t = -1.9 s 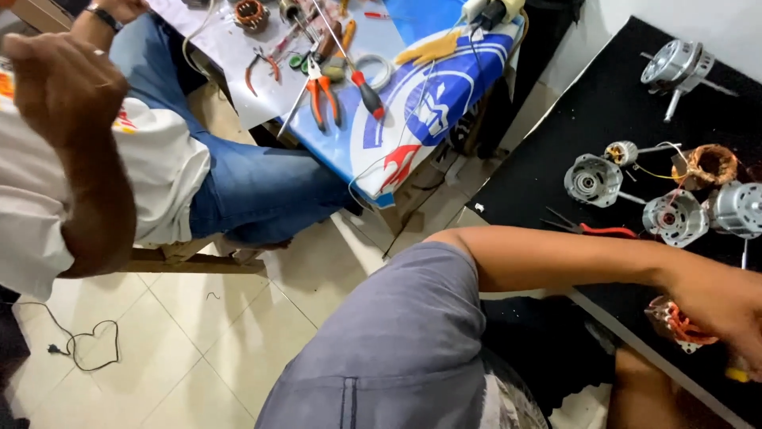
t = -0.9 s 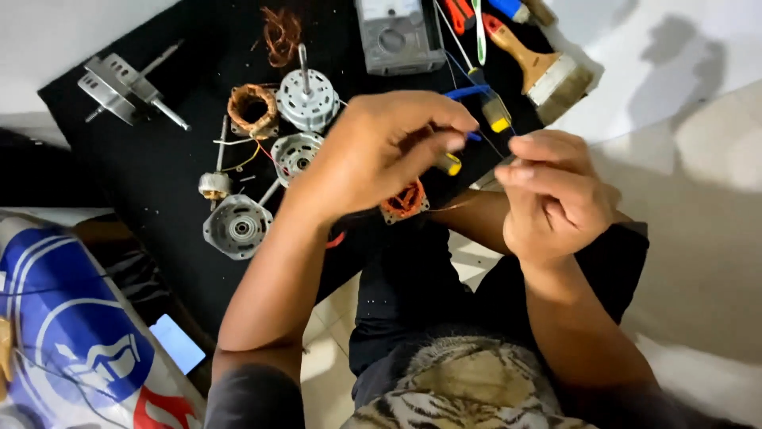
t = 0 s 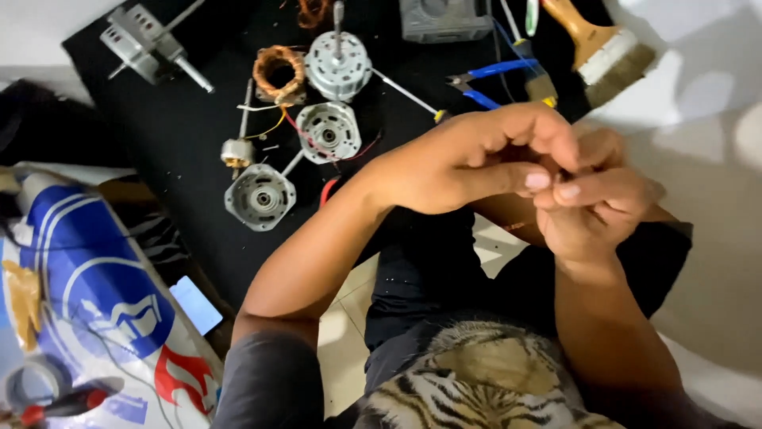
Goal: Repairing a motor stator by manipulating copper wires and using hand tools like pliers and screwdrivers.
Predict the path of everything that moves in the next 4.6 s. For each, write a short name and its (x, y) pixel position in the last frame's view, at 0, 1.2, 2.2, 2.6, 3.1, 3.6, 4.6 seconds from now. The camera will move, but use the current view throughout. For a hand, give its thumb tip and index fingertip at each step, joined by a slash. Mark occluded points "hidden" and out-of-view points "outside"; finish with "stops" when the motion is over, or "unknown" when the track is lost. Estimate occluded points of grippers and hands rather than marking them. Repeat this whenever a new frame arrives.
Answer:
left hand: (538, 183)/(570, 162) (515, 146)/(532, 90) (469, 145)/(481, 111) (409, 111)/(426, 79) (475, 116)/(493, 67) (536, 98)/(550, 74) (540, 110)/(543, 82)
right hand: (535, 190)/(562, 200) (541, 162)/(546, 158) (509, 168)/(511, 157) (493, 163)/(486, 158) (525, 163)/(515, 157) (566, 152)/(557, 157) (562, 150)/(555, 153)

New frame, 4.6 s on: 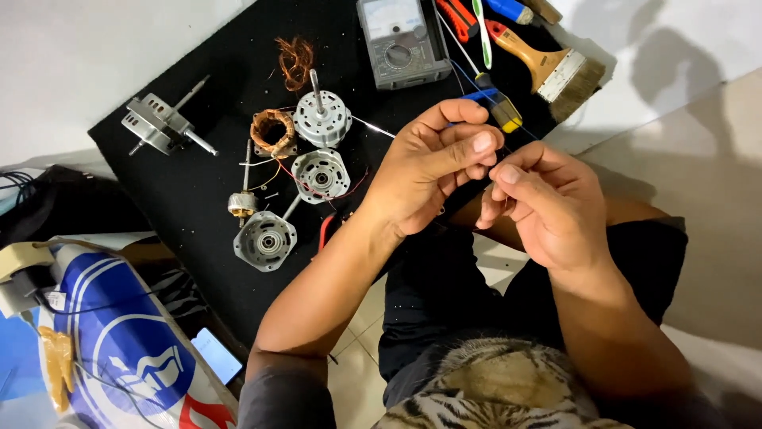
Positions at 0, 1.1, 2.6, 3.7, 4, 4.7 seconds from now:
thin copper wire strand: (493, 176) (509, 164) (444, 154) (438, 164) (443, 160) (446, 159)
left hand: (480, 143)/(480, 119) (489, 146)/(489, 128) (404, 157)/(404, 153) (413, 172)/(409, 166) (417, 162)/(409, 162) (420, 160)/(412, 163)
right hand: (512, 174)/(507, 177) (530, 149)/(523, 154) (472, 164)/(477, 154) (466, 152)/(463, 148) (472, 152)/(471, 147) (472, 149)/(474, 144)

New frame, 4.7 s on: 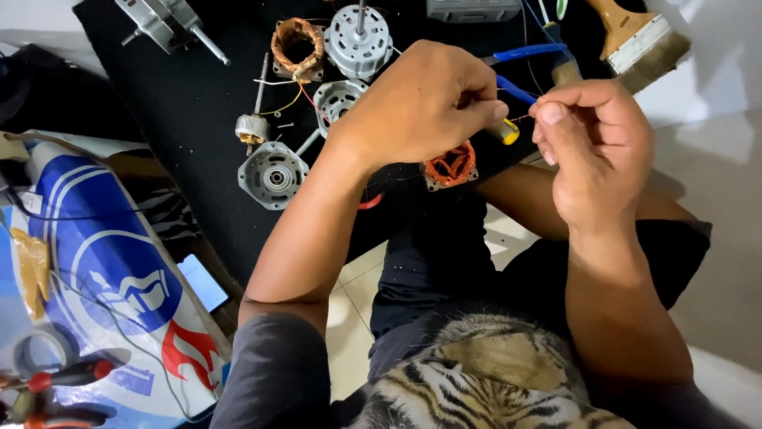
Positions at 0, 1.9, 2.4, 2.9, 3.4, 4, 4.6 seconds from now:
thin copper wire strand: (520, 118) hidden hidden hidden hidden (490, 131) (477, 126)
left hand: (496, 114)/(482, 115) (406, 95)/(403, 94) (388, 125)/(384, 121) unknown
right hand: (549, 112)/(553, 106) (475, 127)/(478, 117) (470, 128)/(472, 114) (481, 119)/(484, 107) (491, 114)/(498, 103) (501, 125)/(510, 115) (490, 129)/(502, 117)

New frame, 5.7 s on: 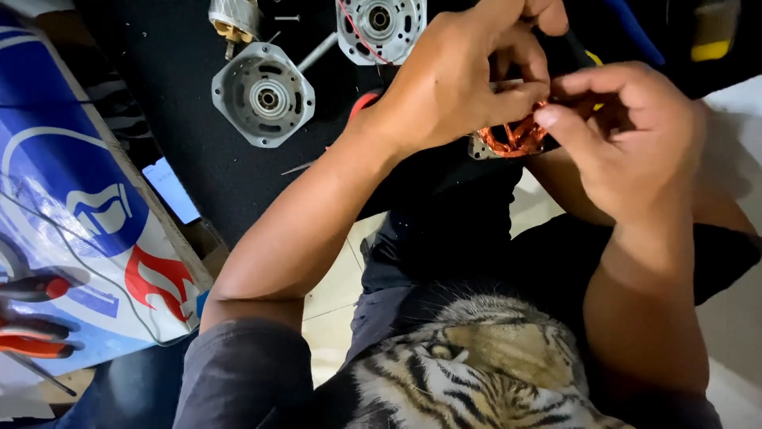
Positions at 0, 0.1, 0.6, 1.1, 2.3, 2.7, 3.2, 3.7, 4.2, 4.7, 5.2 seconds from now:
square stator with bright copper windings: (510, 131) (510, 131) (521, 119) (509, 127) (511, 114) (503, 112) (505, 121) stops
thin copper wire strand: (548, 98) (545, 102) (562, 99) (573, 92) (583, 74) (557, 85) (584, 67) (576, 68) (576, 70) (578, 74) (565, 89)
left hand: (530, 95)/(551, 22) (531, 92)/(550, 36) (514, 94)/(529, 53) (537, 118)/(545, 84) (491, 88)/(498, 75) (495, 72)/(504, 67) (527, 83)/(546, 59) (536, 82)/(540, 82) (531, 84)/(542, 84) (538, 76)/(549, 68) (506, 80)/(518, 61)
right hand: (546, 113)/(568, 88) (538, 115)/(561, 101) (577, 100)/(590, 92) (611, 87)/(622, 74) (616, 66)/(627, 67) (580, 76)/(587, 80) (635, 54)/(648, 52) (614, 57)/(628, 59) (609, 60)/(625, 62) (610, 63)/(629, 61) (589, 79)/(603, 86)

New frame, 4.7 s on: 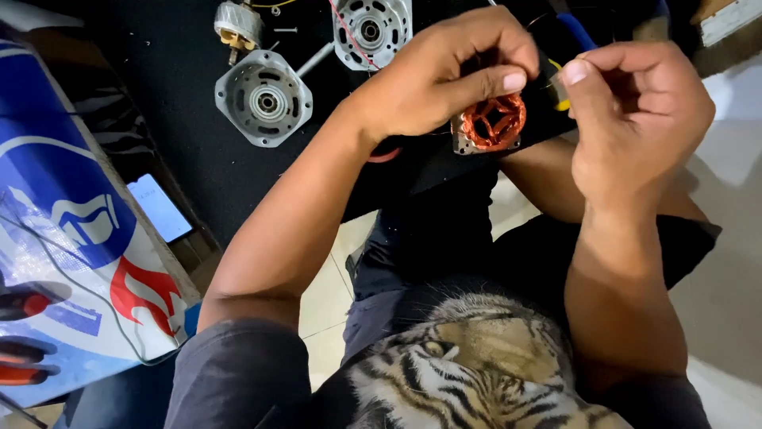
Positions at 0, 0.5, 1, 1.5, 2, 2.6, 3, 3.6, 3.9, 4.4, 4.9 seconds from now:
thin copper wire strand: (550, 79) (539, 94) (526, 102) (538, 97) (533, 94) (539, 96) (540, 92) (539, 93) (536, 96) (520, 94) (517, 89)
left hand: (516, 79)/(525, 72) (487, 84)/(497, 66) (493, 77)/(502, 58) (486, 97)/(501, 64) (497, 101)/(499, 89) (501, 104)/(502, 94) (505, 102)/(504, 90) (483, 84)/(497, 79) (484, 83)/(501, 74) (489, 84)/(505, 79) (494, 76)/(502, 62)
right hand: (577, 70)/(593, 68) (560, 85)/(572, 91) (540, 94)/(548, 96) (568, 87)/(589, 90) (556, 83)/(577, 84) (579, 86)/(592, 75) (581, 86)/(595, 79) (554, 93)/(566, 91) (552, 95)/(556, 91) (533, 99)/(536, 94) (524, 102)/(531, 93)

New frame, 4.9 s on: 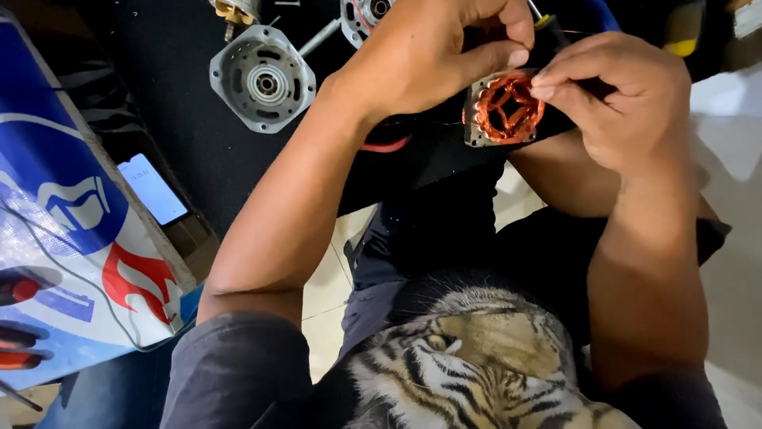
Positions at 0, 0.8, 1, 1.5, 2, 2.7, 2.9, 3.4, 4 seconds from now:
square stator with bright copper windings: (506, 108) (508, 111) (508, 110) (510, 113) (514, 115) (518, 111) (526, 100) (508, 107) (519, 110)
thin copper wire strand: (532, 76) (544, 69) (543, 65) (552, 62) hidden hidden hidden hidden hidden
red-handled needle-nose pliers: (381, 145) (381, 145) (381, 145) (381, 145) (381, 145) (381, 145) (381, 145) (389, 157) (482, 246)
left hand: (510, 61)/(520, 46) (515, 66)/(529, 60) (518, 73)/(534, 62) (536, 70)/(537, 67) (539, 63)/(542, 66) (537, 70)/(556, 21) (554, 56)/(553, 52) (535, 63)/(527, 55) (539, 65)/(541, 62)
right hand: (538, 89)/(546, 81) (545, 79)/(555, 68) (549, 72)/(560, 55) (563, 67)/(566, 56) (661, 44)/(659, 36) (634, 64)/(654, 51) (469, 173)/(469, 153) (401, 205)/(412, 191) (531, 262)/(522, 276)

